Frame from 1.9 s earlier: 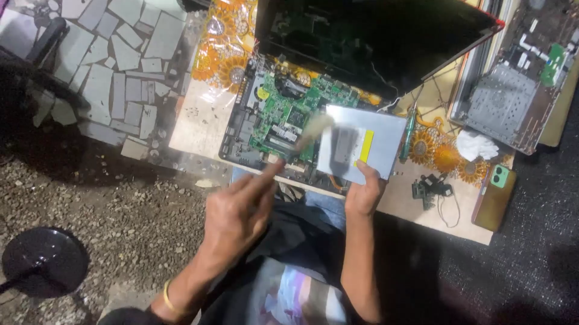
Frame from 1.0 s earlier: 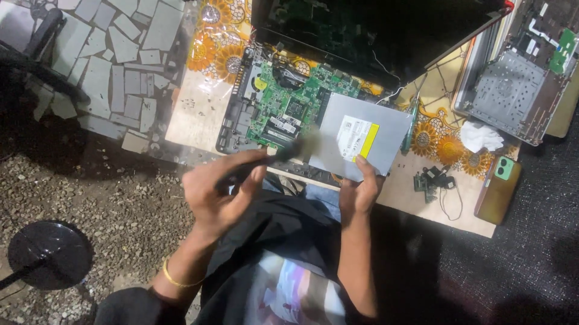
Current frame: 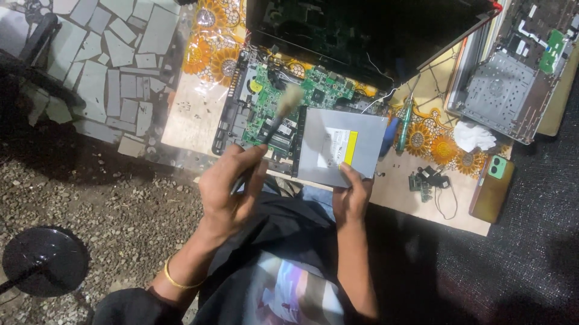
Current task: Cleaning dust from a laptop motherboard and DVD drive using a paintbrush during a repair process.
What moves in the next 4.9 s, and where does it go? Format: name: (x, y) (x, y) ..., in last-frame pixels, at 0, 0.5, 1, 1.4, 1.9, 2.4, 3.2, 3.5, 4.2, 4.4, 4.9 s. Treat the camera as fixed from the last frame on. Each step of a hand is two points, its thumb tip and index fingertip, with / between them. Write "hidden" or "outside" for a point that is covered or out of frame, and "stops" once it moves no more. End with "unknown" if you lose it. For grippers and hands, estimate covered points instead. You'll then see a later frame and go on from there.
black-handled paintbrush: (270, 136) (267, 183) (276, 157) (257, 171) (212, 132) (297, 189) (322, 195) (331, 162) (316, 172) (312, 204) (305, 187)
silver DVD drive: (341, 147) (341, 146) (344, 145) (349, 142) (347, 134) (349, 124) (375, 127) (372, 119) (370, 118) (365, 122) (357, 117)
left hand: (260, 164)/(267, 152) (270, 178)/(276, 183) (263, 175)/(273, 165) (233, 185)/(243, 176) (182, 182)/(183, 158) (269, 211)/(285, 193) (298, 216)/(313, 203) (307, 210)/(315, 186) (285, 210)/(297, 189) (291, 220)/(303, 210) (284, 211)/(293, 200)
right hand: (343, 158)/(345, 152) (338, 160)/(348, 145) (344, 158)/(352, 151) (380, 151)/(373, 142) (371, 148)/(363, 139) (361, 148)/(348, 143) (369, 154)/(348, 147) (355, 157)/(348, 159) (364, 148)/(354, 156) (374, 140)/(359, 148) (366, 130)/(360, 126)

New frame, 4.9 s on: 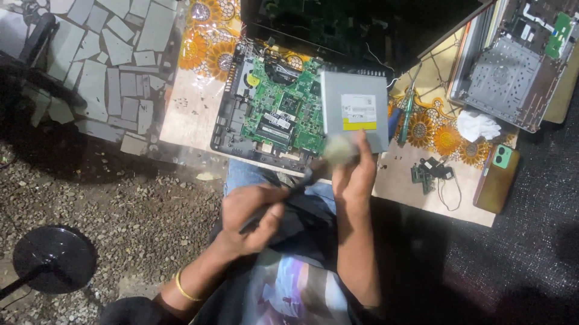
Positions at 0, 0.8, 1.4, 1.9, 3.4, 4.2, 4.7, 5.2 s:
black-handled paintbrush: (302, 183) (313, 198) (306, 185) (284, 147) (245, 115) (204, 111) (272, 134) (322, 162)
silver DVD drive: (356, 110) (356, 113) (362, 116) (361, 119) (344, 144) (333, 132) (332, 129) (329, 134)
left hand: (281, 208)/(291, 196) (286, 225)/(291, 215) (276, 202)/(287, 191) (266, 185)/(275, 169) (266, 140)/(257, 131) (224, 134)/(222, 127) (259, 170)/(270, 157) (317, 187)/(325, 172)
right hand: (364, 123)/(359, 119) (360, 151)/(351, 146) (355, 136)/(348, 135) (358, 135)/(355, 133) (342, 140)/(347, 128) (331, 135)/(341, 126) (365, 124)/(352, 119) (370, 150)/(362, 133)

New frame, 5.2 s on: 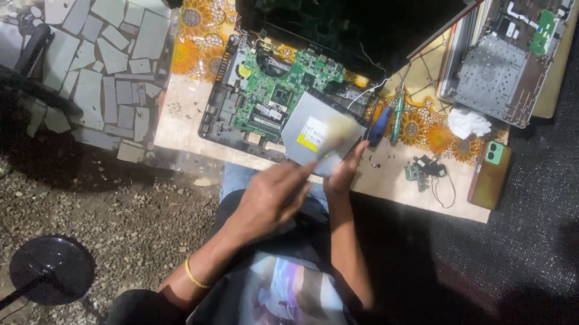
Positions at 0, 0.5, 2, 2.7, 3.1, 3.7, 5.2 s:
black-handled paintbrush: (314, 161) (246, 87) (252, 94) (220, 85) (207, 82) (59, 115) (151, 117)
silver DVD drive: (323, 135) (327, 137) (337, 142) (357, 122) (359, 126) (314, 130) (319, 126)
green laptop motherboard: (284, 95) (284, 95) (288, 96) (289, 93) (288, 92) (173, 103) (246, 117)
left hand: (309, 185)/(317, 171) (245, 137)/(259, 116) (279, 124)/(264, 114) (254, 116)/(230, 89) (241, 104)/(209, 90) (105, 138)/(53, 144) (179, 145)/(140, 134)
right hand: (363, 149)/(355, 133) (361, 138)/(352, 126) (363, 144)/(349, 131) (365, 137)/(352, 132) (366, 141)/(357, 138) (344, 134)/(341, 129) (348, 137)/(337, 122)

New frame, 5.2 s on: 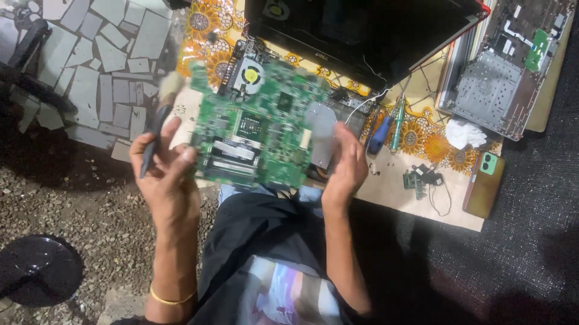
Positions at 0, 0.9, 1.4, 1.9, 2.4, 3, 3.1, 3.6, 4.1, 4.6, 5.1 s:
black-handled paintbrush: (160, 120) (287, 196) (291, 175) (316, 180) (290, 181) (302, 173) (304, 181) (287, 224) (311, 191) (297, 190) (255, 163)
green laptop motherboard: (258, 124) (359, 135) (343, 139) (348, 139) (342, 141) (347, 146) (345, 147) (342, 148) (340, 150) (338, 151) (335, 162)
left hand: (187, 148)/(148, 136) (273, 216)/(286, 199) (280, 209)/(288, 191) (299, 210)/(306, 199) (263, 218)/(276, 205) (283, 218)/(291, 205) (293, 212)/(292, 213) (290, 237)/(281, 244) (305, 217)/(306, 202) (292, 214)/(292, 210) (244, 183)/(243, 185)
right hand: (353, 145)/(342, 130) (383, 162)/(372, 168) (371, 163)/(355, 159) (380, 163)/(362, 173) (376, 162)/(365, 172) (381, 166)/(371, 177) (384, 165)/(375, 180) (379, 164)/(371, 181) (378, 166)/(367, 183) (370, 164)/(367, 189) (370, 172)/(365, 196)

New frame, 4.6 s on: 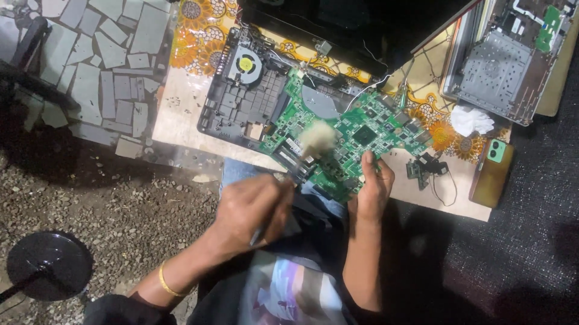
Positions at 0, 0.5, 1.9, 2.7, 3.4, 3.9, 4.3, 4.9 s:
black-handled paintbrush: (291, 179) (247, 152) (272, 155) (314, 168) (262, 141) (262, 149) (266, 164) (277, 164)
green laptop motherboard: (335, 139) (333, 151) (309, 164) (310, 162) (319, 160) (326, 156) (350, 142) (379, 136)
left hand: (286, 203)/(287, 199) (235, 172)/(235, 175) (265, 183)/(269, 182) (296, 190)/(305, 184) (256, 166)/(263, 155) (253, 173)/(258, 164) (264, 184)/(264, 177) (266, 179)/(271, 167)
right hand: (368, 151)/(366, 178) (369, 160)/(364, 185) (330, 166)/(338, 185) (328, 159)/(327, 171) (350, 161)/(347, 170) (358, 159)/(354, 169) (372, 153)/(365, 159) (401, 158)/(402, 164)

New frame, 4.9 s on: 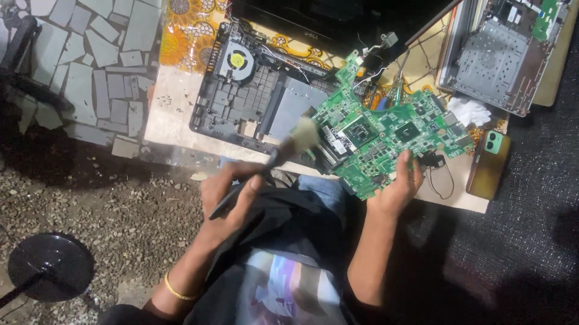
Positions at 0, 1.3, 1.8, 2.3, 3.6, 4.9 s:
black-handled paintbrush: (270, 163) (259, 157) (282, 175) (294, 187) (147, 104) (279, 141)
green laptop motherboard: (374, 132) (367, 122) (367, 119) (328, 123) (312, 106) (290, 103)
left hand: (259, 178)/(263, 166) (255, 180)/(263, 173) (261, 176)/(278, 185) (282, 187)/(295, 194) (160, 130)/(157, 116) (276, 157)/(278, 155)
right hand: (396, 153)/(397, 159) (393, 145)/(384, 139) (392, 154)/(390, 145) (381, 135)/(376, 144) (357, 98)/(360, 104) (335, 87)/(342, 85)

